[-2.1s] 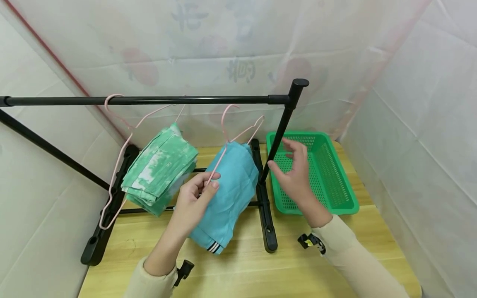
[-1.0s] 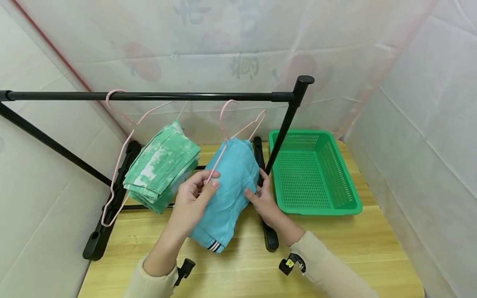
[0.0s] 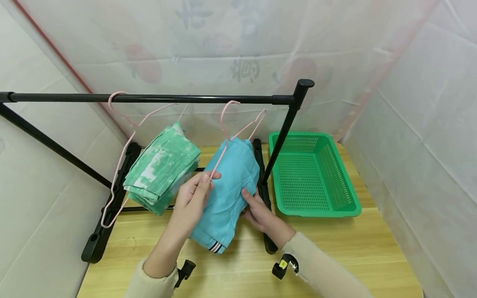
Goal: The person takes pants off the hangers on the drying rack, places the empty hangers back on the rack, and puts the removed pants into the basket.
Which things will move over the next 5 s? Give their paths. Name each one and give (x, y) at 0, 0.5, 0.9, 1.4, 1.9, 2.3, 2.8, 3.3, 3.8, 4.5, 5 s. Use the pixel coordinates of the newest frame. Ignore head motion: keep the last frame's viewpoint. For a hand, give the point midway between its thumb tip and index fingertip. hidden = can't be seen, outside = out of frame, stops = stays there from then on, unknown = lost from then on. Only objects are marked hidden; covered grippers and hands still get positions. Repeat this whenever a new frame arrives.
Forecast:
folded light blue pants: (227, 195) (227, 197) (228, 196) (231, 194) (235, 196) (236, 200) (235, 198) (233, 197) (235, 197) (239, 194) (242, 190)
pink wire hanger: (222, 156) (221, 156) (221, 156) (218, 158) (217, 160) (216, 162) (214, 161) (206, 160) (204, 159) stops
left hand: (216, 179) (216, 179) (216, 181) (219, 179) (221, 180) (221, 178) (218, 176) (210, 173) (206, 170) stops
right hand: (249, 184) (244, 189) (249, 186) (250, 183) (252, 183) (251, 183) (247, 176) (247, 179) (249, 187) (257, 189) (262, 184)

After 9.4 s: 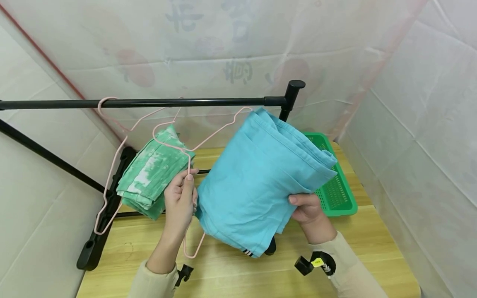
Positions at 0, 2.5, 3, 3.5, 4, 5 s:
pink wire hanger: (194, 166) (195, 174) (192, 174) (191, 175) stops
left hand: (195, 173) (194, 179) (192, 179) (190, 181) stops

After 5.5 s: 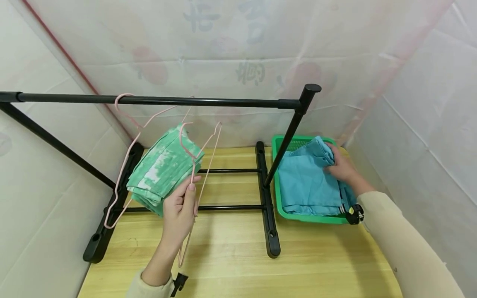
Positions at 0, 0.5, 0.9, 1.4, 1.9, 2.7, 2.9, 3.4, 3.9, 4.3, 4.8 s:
right hand: (331, 154) (341, 163) (333, 148) (335, 151) (343, 166) (320, 170) (302, 179) (287, 193) (303, 190) (303, 193) (290, 181)

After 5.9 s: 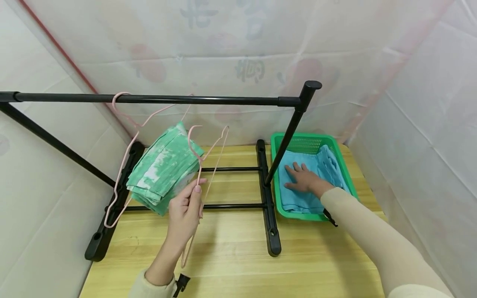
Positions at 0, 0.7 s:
right hand: (289, 176) (314, 110)

